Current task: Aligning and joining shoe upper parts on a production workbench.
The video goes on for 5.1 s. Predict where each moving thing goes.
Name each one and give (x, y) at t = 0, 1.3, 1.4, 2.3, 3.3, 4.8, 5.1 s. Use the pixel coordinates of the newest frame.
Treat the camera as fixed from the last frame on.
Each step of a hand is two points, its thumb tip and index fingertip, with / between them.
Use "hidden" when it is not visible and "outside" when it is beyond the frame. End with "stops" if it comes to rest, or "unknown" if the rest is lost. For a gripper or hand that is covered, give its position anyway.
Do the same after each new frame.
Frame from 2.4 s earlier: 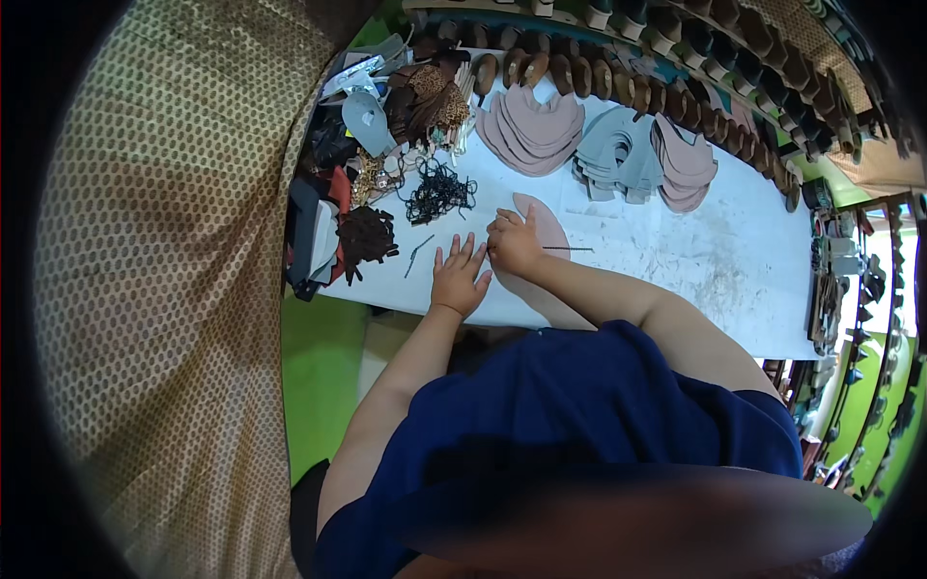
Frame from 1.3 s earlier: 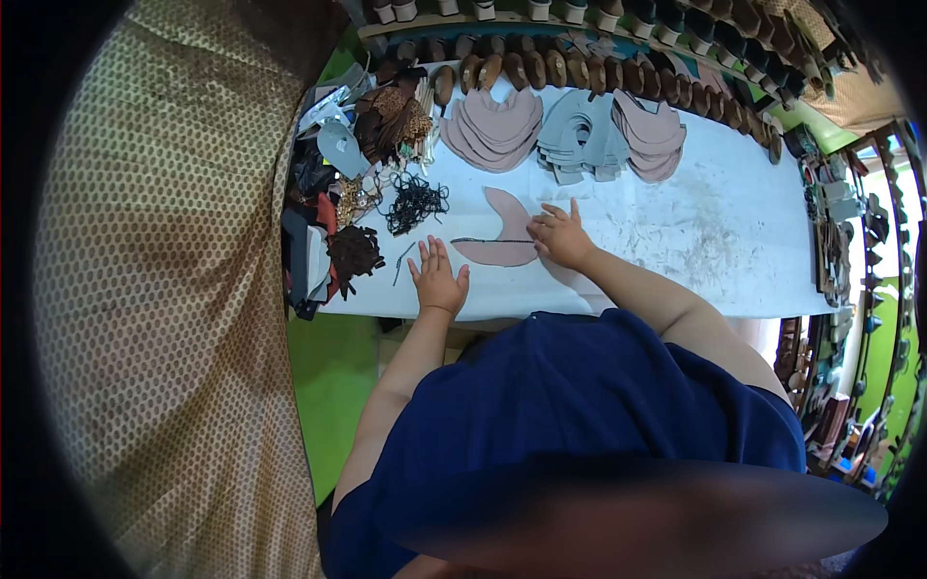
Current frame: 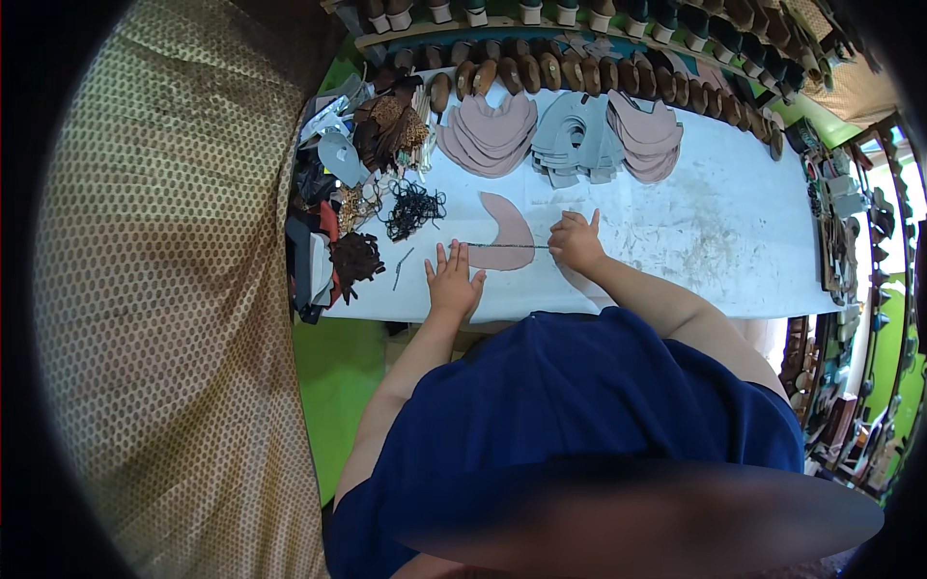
pink curved shoe upper piece: (516, 248) (516, 248) (516, 248) (515, 250) (512, 250) (506, 285) (507, 285)
thin black strip: (504, 245) (503, 253) (504, 252) (494, 243) (496, 241) (499, 265) (500, 264)
left hand: (482, 272)/(462, 244) (481, 275)/(452, 243) (475, 269)/(442, 242) (500, 283)/(484, 248) (491, 279)/(491, 256) (504, 300)/(494, 260) (504, 299)/(491, 259)
right hand: (557, 252)/(556, 250) (554, 270)/(555, 269) (554, 269)/(555, 270) (537, 214)/(533, 210) (537, 266)/(535, 261) (538, 252)/(535, 250) (539, 242)/(537, 241)

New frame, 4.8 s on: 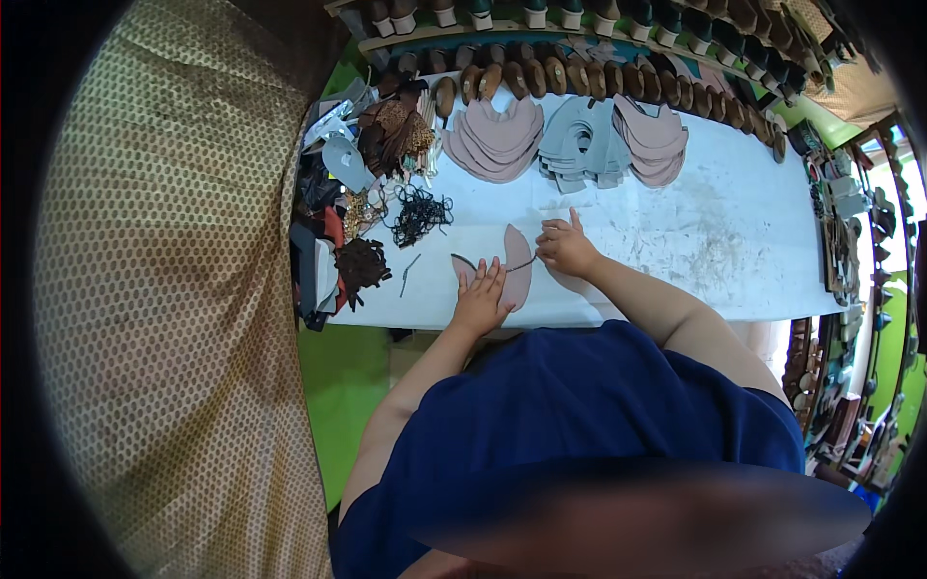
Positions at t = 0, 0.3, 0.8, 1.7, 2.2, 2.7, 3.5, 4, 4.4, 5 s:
pink curved shoe upper piece: (513, 291) (514, 291) (512, 293) (506, 292) (500, 295) (491, 298) (501, 292) (507, 289) stops
thin black strip: (505, 271) (507, 271) (506, 269) (497, 276) (495, 276) (490, 278) (506, 267) (509, 260) (514, 253) (515, 253)
left hand: (511, 306)/(501, 267) (511, 305)/(498, 265) (514, 307)/(500, 267) (485, 304)/(470, 269) (465, 277)/(459, 274) (486, 281)/(469, 248) unknown
right hand: (545, 258)/(542, 255) (546, 247)/(544, 246) (545, 243)/(542, 237) (537, 254)/(534, 249) (529, 294)/(527, 289) (527, 277)/(524, 272) (525, 245)/(522, 239) stops

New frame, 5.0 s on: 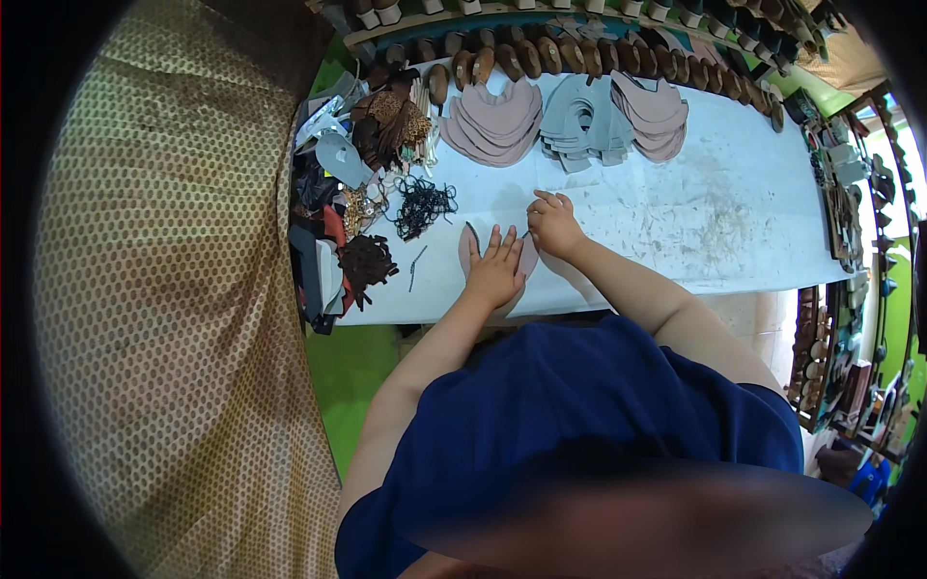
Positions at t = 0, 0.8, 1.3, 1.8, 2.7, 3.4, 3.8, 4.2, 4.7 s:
pink curved shoe upper piece: (521, 269) (512, 281) (493, 284) (489, 285) (480, 283) (482, 278) (487, 270) (482, 274) (530, 216)
thin black strip: (523, 237) (517, 244) (496, 266) (490, 266) (467, 230) (484, 244) (495, 253) (492, 256) (574, 168)
left hand: (523, 274)/(518, 239) (512, 271)/(506, 232) (468, 299)/(451, 264) (469, 305)/(453, 259) unknown
right hand: (534, 230)/(532, 224) (544, 237)/(538, 229) (529, 263)/(521, 227) (514, 287)/(508, 249) (486, 280)/(484, 243) (469, 253)/(470, 213) (523, 268)/(529, 225) (492, 292)/(484, 269) (557, 220)/(549, 195)

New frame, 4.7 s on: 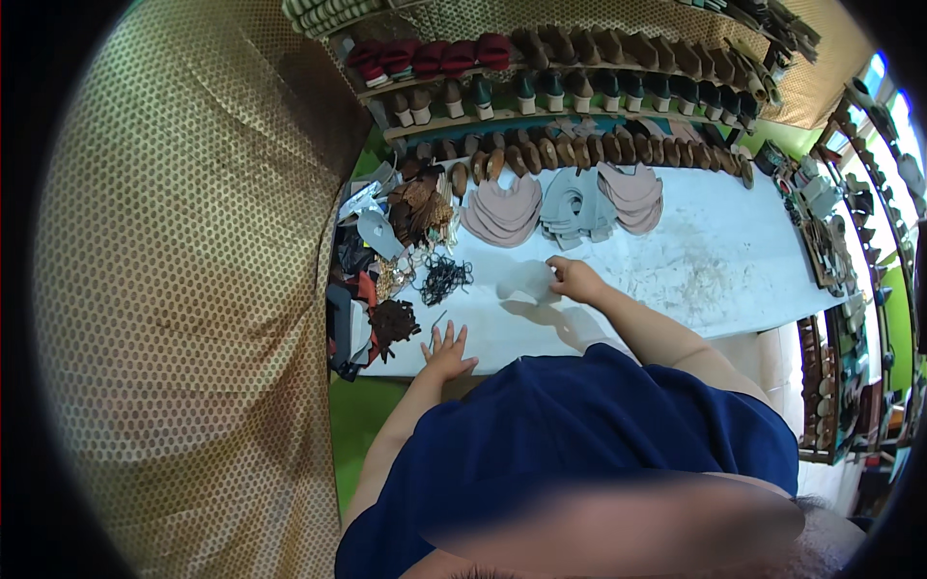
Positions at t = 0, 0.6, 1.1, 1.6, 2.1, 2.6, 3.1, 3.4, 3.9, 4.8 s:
pink curved shoe upper piece: (530, 279) (636, 180) (635, 184) stops
thin black strip: (565, 243) (631, 162) (630, 175) stops
pink curved shoe upper piece: (504, 203) (504, 203) (504, 203) (503, 206) (503, 203) (503, 203) (499, 164) (500, 153) (534, 299) (550, 320)
left hand: (479, 363)/(466, 327) (492, 333)/(453, 311) (480, 341)/(453, 317) unknown
right hand: (555, 288)/(548, 268) (649, 160)/(639, 157) (608, 203)/(605, 191) (511, 234)/(504, 228) (509, 222)/(513, 226) (512, 227)/(513, 227) (513, 160)/(513, 157) (510, 167)/(497, 160) (564, 316)/(556, 317) (566, 338)/(567, 333)

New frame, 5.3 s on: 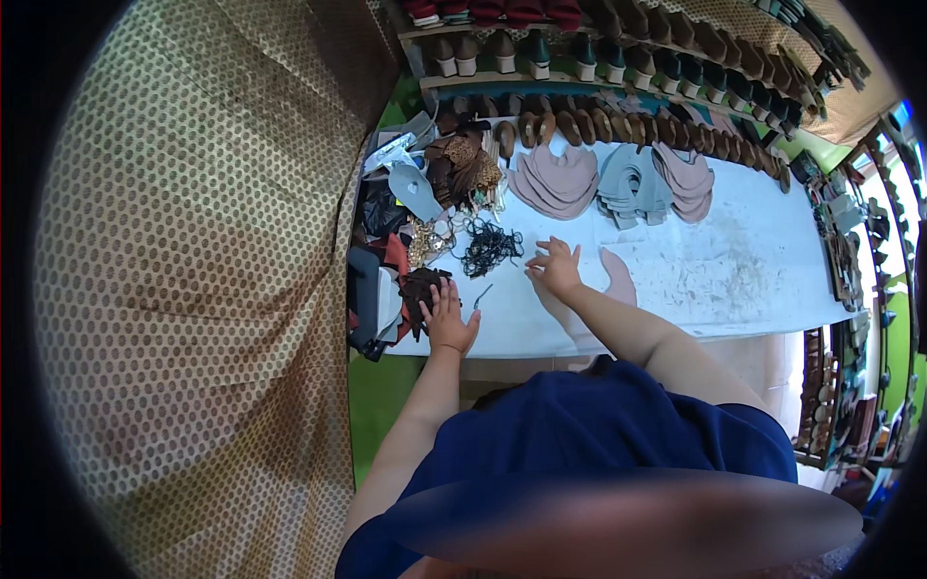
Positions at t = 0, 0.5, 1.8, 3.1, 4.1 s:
thin black strip: hidden (494, 247) (505, 214) (604, 231) (663, 238)
left hand: (477, 313)/(449, 281) (479, 312)/(452, 281) (476, 314)/(452, 283) (515, 282)/(512, 281) (485, 282)/(475, 263)
right hand: (532, 275)/(530, 270) (511, 266)/(508, 266) (514, 200)/(514, 199) (636, 204)/(634, 204) (676, 218)/(677, 215)

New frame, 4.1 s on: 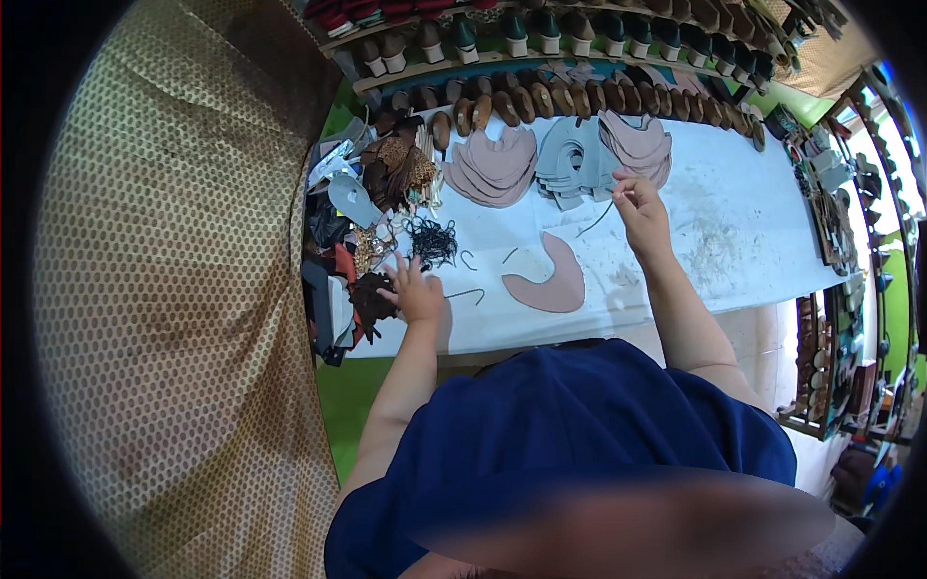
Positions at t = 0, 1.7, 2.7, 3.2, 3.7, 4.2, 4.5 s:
thin black strip: (600, 219) (537, 271) (547, 268) (547, 273) (546, 287) stops
left hand: (430, 278)/(419, 260) (508, 304)/(501, 275) (521, 312)/(511, 277) (518, 302)/(509, 269) (520, 301)/(515, 273) (513, 305)/(511, 275) (512, 302)/(511, 270)
right hand: (613, 196)/(615, 192) (546, 257)/(544, 252) (593, 266)/(590, 264) (595, 268)/(592, 264) (588, 303)/(587, 295) (591, 312)/(593, 308) (593, 313)/(594, 309)

